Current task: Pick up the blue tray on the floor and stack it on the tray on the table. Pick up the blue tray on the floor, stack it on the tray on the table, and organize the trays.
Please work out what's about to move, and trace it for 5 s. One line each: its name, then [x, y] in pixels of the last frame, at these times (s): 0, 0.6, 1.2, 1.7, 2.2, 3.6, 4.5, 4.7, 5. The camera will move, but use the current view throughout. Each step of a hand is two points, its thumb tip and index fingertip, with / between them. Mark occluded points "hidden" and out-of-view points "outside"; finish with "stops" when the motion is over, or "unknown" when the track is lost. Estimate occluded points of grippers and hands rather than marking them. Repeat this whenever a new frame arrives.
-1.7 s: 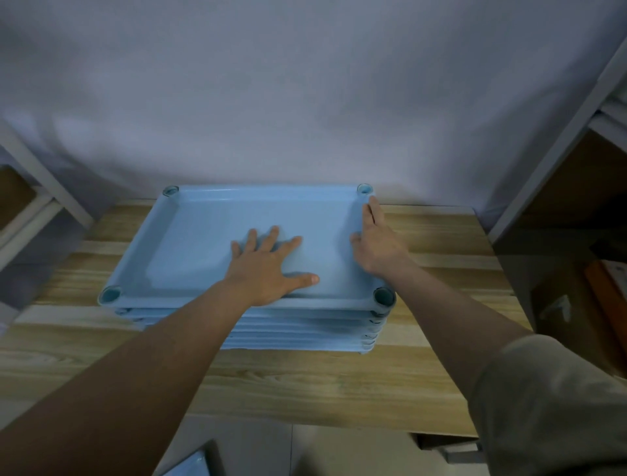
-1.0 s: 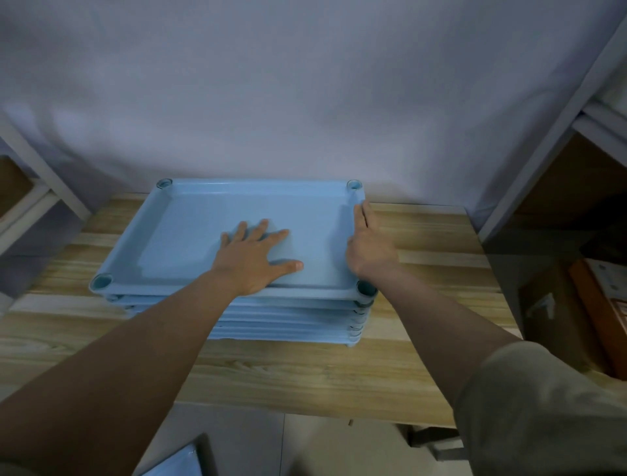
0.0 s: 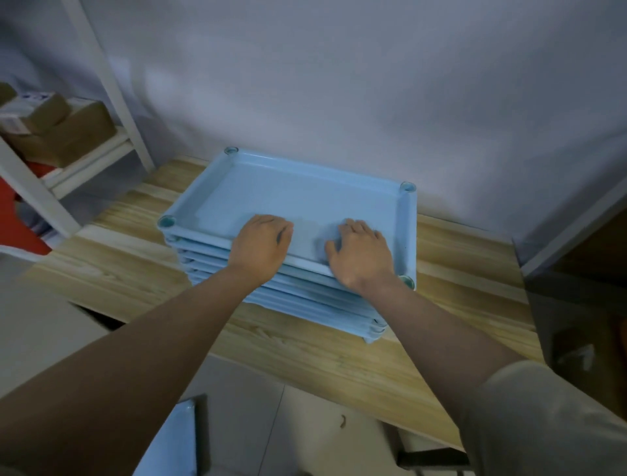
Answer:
blue plastic tray with brown mark: [168, 447] [168, 447] [168, 447] [168, 447] [168, 447] [119, 420] [70, 268] [103, 208] [215, 168]
left hand: [291, 224]/[287, 235] [101, 317]/[118, 306] [71, 474]/[77, 471] outside outside [102, 465]/[101, 474] [41, 261]/[10, 258] [99, 200]/[75, 186] [216, 171]/[184, 144]
right hand: [330, 238]/[343, 225] [180, 282]/[178, 273] [162, 411]/[164, 400] [184, 443]/[187, 438] [191, 451]/[195, 451] [138, 422]/[133, 415] [93, 258]/[97, 271] [152, 194]/[151, 199] [297, 156]/[299, 161]

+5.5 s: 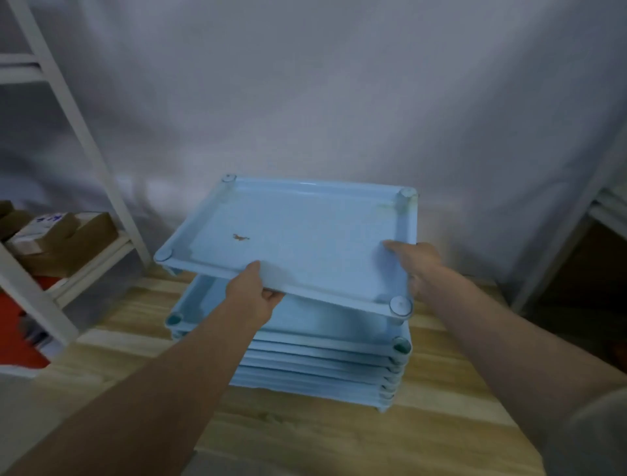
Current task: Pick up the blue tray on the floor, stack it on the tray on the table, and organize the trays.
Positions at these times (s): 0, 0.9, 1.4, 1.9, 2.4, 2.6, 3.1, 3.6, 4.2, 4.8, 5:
blue plastic tray with brown mark: [299, 240] [294, 270] [292, 273] [292, 271] [290, 272] [290, 272] [287, 273] [288, 274] [282, 282] [270, 282] [267, 284]
left hand: [264, 260]/[267, 263] [276, 285]/[285, 291] [274, 286]/[284, 294] [274, 285]/[282, 292] [272, 287]/[281, 296] [272, 287]/[281, 296] [271, 289]/[279, 298] [253, 295]/[263, 314] [163, 292]/[177, 313] [173, 295]/[181, 308] [174, 300]/[180, 312]
right hand: [382, 240]/[389, 249] [410, 301]/[404, 293] [406, 300]/[401, 289] [407, 301]/[397, 285] [406, 300]/[400, 283] [406, 299]/[397, 283] [406, 297]/[398, 285] [336, 285]/[349, 257] [183, 312]/[175, 294] [182, 318]/[176, 296] [183, 323]/[178, 302]

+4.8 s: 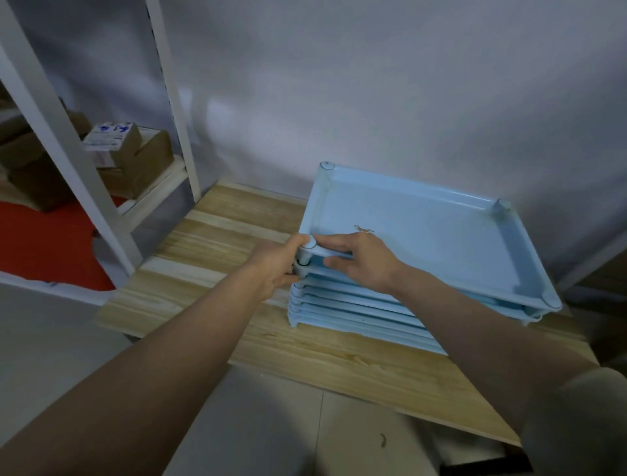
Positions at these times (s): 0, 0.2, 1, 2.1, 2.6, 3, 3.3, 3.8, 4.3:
blue plastic tray with brown mark: [421, 236] [419, 237] [420, 237] [393, 219] [393, 221] [395, 221] [399, 224] [401, 224] [404, 229]
left hand: [311, 236]/[303, 250] [309, 241]/[304, 254] [316, 211]/[304, 235] [321, 190]/[318, 206] [325, 186]/[323, 199] [329, 179]/[327, 196] [328, 176]/[325, 196] [330, 176]/[327, 197] [327, 178]/[330, 197]
right hand: [325, 261]/[313, 237] [326, 266]/[313, 244] [345, 212]/[336, 203] [331, 192]/[329, 164] [340, 193]/[329, 161] [340, 187]/[329, 162] [331, 165]/[330, 164] [333, 170]/[336, 170] [331, 168]/[336, 162]

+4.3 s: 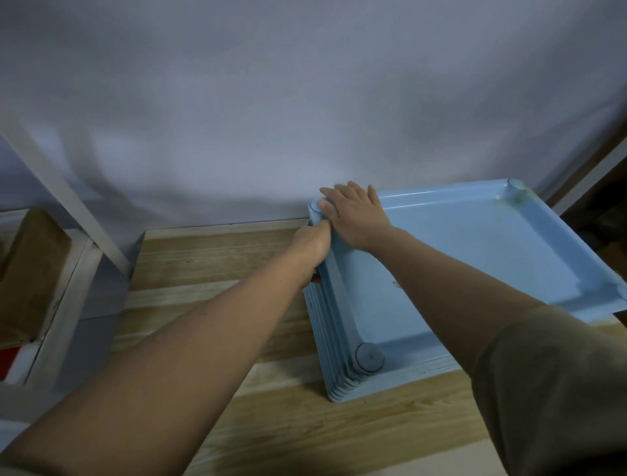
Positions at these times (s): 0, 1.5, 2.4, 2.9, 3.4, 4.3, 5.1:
blue plastic tray with brown mark: [451, 260] [447, 260] [456, 262] [473, 266] [476, 267] [466, 265] [481, 268]
left hand: [327, 217]/[333, 236] [530, 289]/[478, 243] [607, 367]/[610, 352] [571, 373]/[583, 343] [591, 318]/[566, 290] [605, 315]/[566, 275] [604, 314]/[573, 263]
right hand: [326, 202]/[323, 187] [565, 262]/[565, 228] [624, 280]/[602, 284] [625, 289]/[602, 293] [610, 278]/[612, 296] [602, 281]/[594, 297] [611, 270]/[617, 291]

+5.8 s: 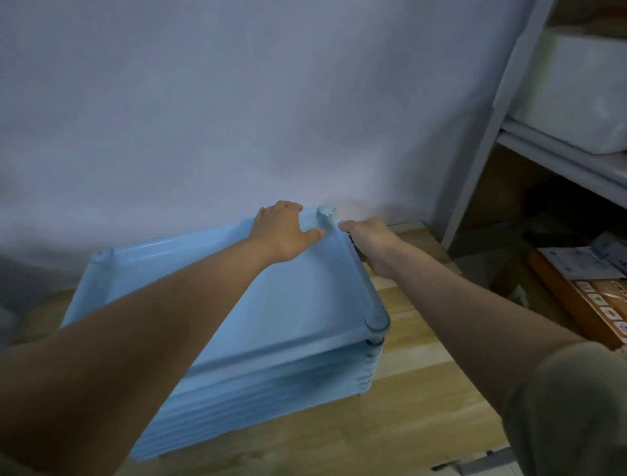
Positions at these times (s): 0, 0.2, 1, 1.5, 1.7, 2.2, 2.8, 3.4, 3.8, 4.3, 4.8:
blue plastic tray with brown mark: [225, 299] [226, 302] [224, 305] [228, 293] [228, 293] [217, 297] [206, 303] [175, 302] [167, 301] [175, 246] [217, 256]
left hand: [324, 229]/[300, 205] [329, 204]/[307, 219] [336, 196]/[316, 209] [125, 263]/[104, 243] [4, 376]/outside [81, 432]/[79, 411] [84, 439]/[69, 425] [76, 446]/[85, 393] outside/[46, 333] outside/[31, 321] [34, 308]/[68, 329]
right hand: [340, 227]/[337, 237] [341, 231]/[330, 231] [347, 236]/[347, 244] [206, 268]/[207, 243] [94, 368]/[107, 312] [40, 425]/[25, 382] [35, 422]/[28, 392] outside outside [135, 342]/[162, 258] [337, 322]/[293, 286]

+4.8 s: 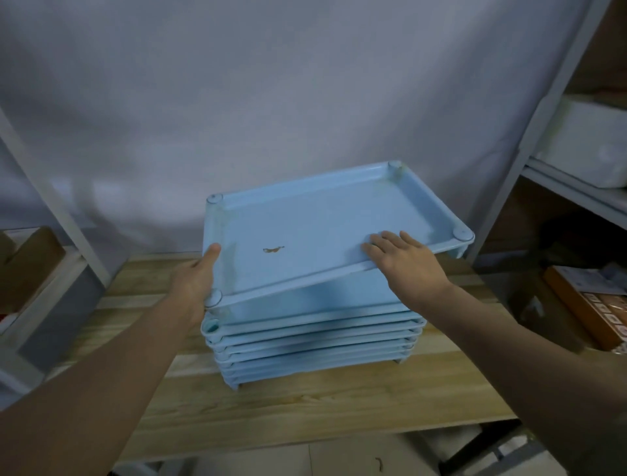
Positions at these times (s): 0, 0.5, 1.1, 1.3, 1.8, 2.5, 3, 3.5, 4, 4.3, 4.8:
blue plastic tray with brown mark: [323, 226] [316, 228] [315, 246] [316, 248] [314, 253] [317, 258] [313, 258] [317, 263] [324, 260] [322, 264] [323, 266]
left hand: [219, 239]/[223, 261] [262, 245]/[262, 271] [285, 283]/[286, 282] [286, 284]/[285, 284] [284, 287]/[283, 288] [257, 294]/[259, 327] [210, 298]/[216, 311] [214, 307]/[215, 314] [211, 257]/[212, 272] [218, 243]/[219, 261] [220, 249]/[222, 267]
right hand: [409, 278]/[378, 251] [383, 269]/[348, 241] [426, 256]/[423, 257] [437, 278]/[423, 270] [432, 268]/[422, 257] [350, 266]/[353, 236] [249, 311]/[234, 298] [260, 321]/[237, 303] [271, 271]/[269, 247] [242, 249]/[244, 223] [238, 243]/[244, 219]

